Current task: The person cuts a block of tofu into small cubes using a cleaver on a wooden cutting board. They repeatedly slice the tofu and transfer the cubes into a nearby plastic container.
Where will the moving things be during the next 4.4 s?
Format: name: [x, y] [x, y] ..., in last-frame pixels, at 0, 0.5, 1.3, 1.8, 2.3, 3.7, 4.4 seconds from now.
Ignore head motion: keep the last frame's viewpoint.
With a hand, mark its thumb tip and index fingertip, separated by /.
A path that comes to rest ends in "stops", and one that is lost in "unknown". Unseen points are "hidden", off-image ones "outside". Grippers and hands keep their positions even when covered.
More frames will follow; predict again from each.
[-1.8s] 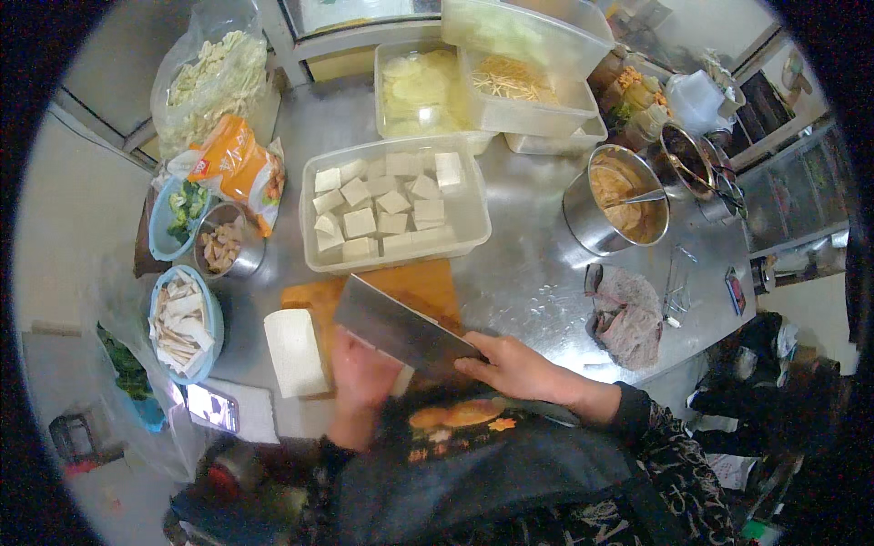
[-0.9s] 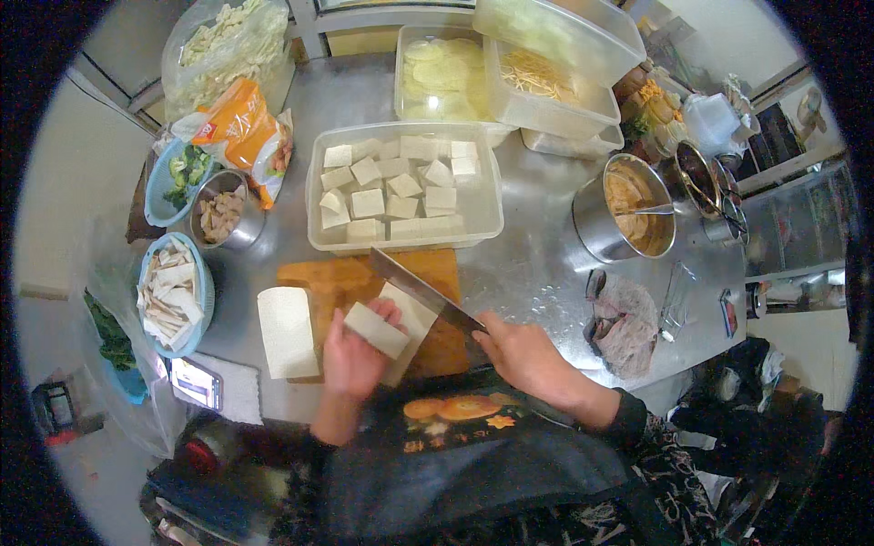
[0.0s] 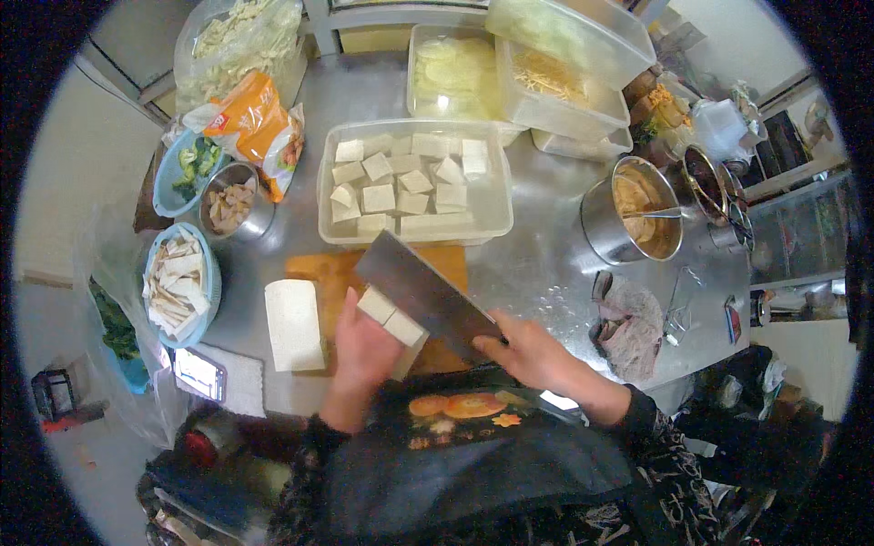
steel cleaver: [426, 293] [412, 313] [424, 299] [486, 294] [506, 292] [526, 290] [529, 291]
small tofu piece: [391, 315] [375, 335] [387, 336] [397, 322] [376, 312] [450, 291] [441, 287]
left hand: [351, 291]/[393, 280] [354, 294]/[392, 280] [349, 303]/[384, 297] [375, 307]/[397, 291] [381, 315]/[385, 285] [450, 303]/[448, 273] [438, 301]/[434, 271]
right hand: [481, 340]/[486, 327] [470, 356]/[469, 343] [479, 348]/[475, 336] [525, 347]/[521, 336] [541, 343]/[536, 332] [551, 345]/[544, 337] [552, 346]/[547, 338]

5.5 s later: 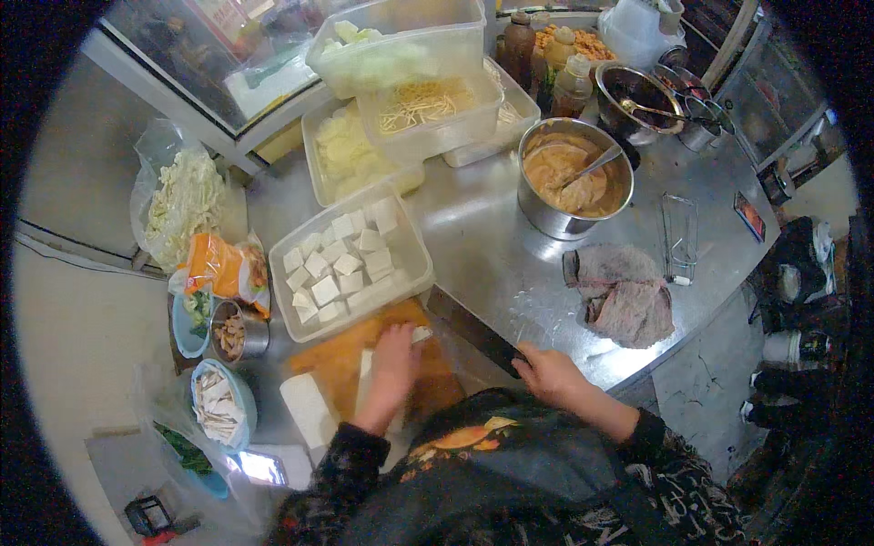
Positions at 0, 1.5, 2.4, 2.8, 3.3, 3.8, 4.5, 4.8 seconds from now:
steel cleaver: [474, 332] [469, 340] [441, 349] [437, 350] [430, 346] [401, 361] [408, 361] [402, 370]
long tofu strip: [365, 374] [370, 388] [369, 393] [367, 380] [333, 381] stops
left hand: [417, 346]/[411, 322] [362, 372]/[356, 360] [356, 368]/[349, 357] [377, 382]/[353, 355] [389, 385]/[384, 367] [403, 389]/[402, 375] stops
right hand: [516, 364]/[520, 357] [515, 371]/[517, 361] [492, 379]/[492, 365] [489, 376]/[488, 363] [486, 374]/[484, 357] [484, 389]/[472, 372] [481, 387]/[473, 375] [476, 394]/[469, 383]

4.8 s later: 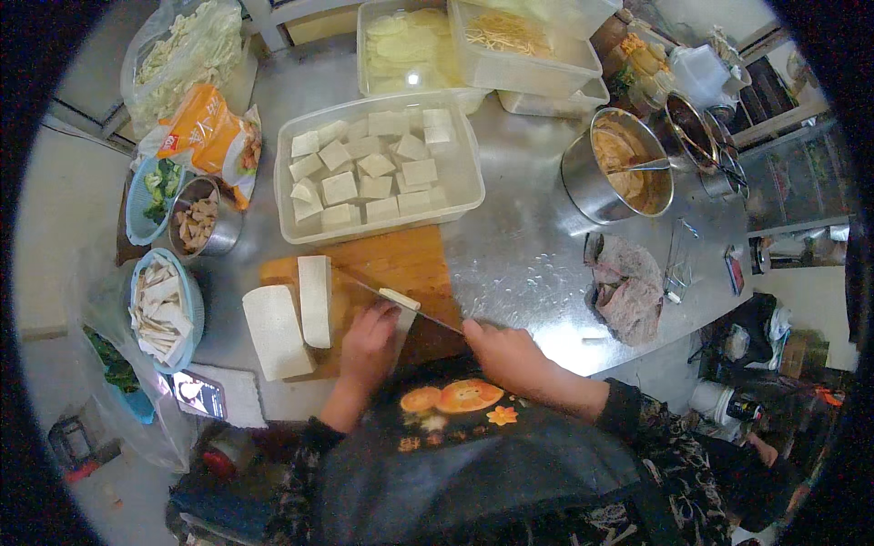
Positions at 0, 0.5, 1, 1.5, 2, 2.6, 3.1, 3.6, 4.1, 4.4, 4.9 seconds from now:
steel cleaver: [403, 303] [407, 304] [407, 311] [398, 320] [394, 322] [399, 326] [396, 338] [394, 344] [398, 336] [399, 318] [408, 321]
long tofu strip: [403, 322] [400, 324] [397, 332] [392, 341] [393, 342] [391, 347] [390, 351] [386, 352] [388, 345] [394, 332] [394, 330]
left hand: [390, 331]/[396, 315] [387, 332]/[392, 319] [384, 336]/[388, 324] [382, 339]/[387, 327] [383, 342]/[386, 331] [379, 347]/[383, 337] [380, 351]/[382, 342] [379, 354]/[381, 345] [400, 360]/[378, 336] [404, 347]/[384, 324] [400, 352]/[390, 337]
right hand: [483, 347]/[477, 334] [480, 346]/[476, 334] [482, 354]/[476, 342] [477, 363]/[472, 347] [473, 364]/[469, 350] [477, 366]/[474, 353] [476, 373]/[474, 361] [473, 377]/[473, 364] [470, 363]/[464, 351] [474, 354]/[468, 342] [469, 352]/[473, 340]

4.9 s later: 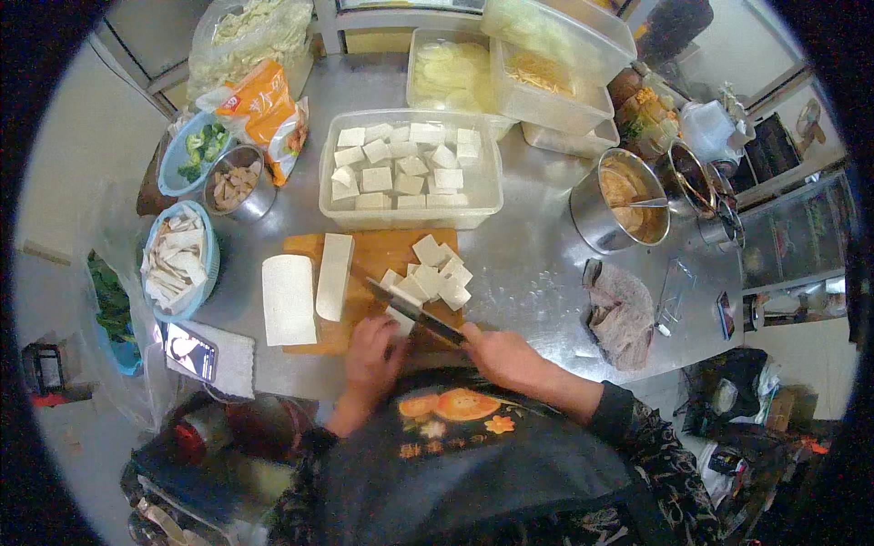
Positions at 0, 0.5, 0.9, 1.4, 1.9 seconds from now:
steel cleaver: [415, 313] [408, 315] [411, 311] [430, 294] [442, 306]
left hand: [402, 343]/[396, 326] [400, 344]/[396, 323] [398, 343]/[393, 327] [412, 362]/[417, 347] [416, 369]/[429, 357]
right hand: [469, 350]/[473, 338] [478, 359]/[477, 347] [473, 355]/[476, 344] [480, 341]/[488, 330] [492, 350]/[498, 339]

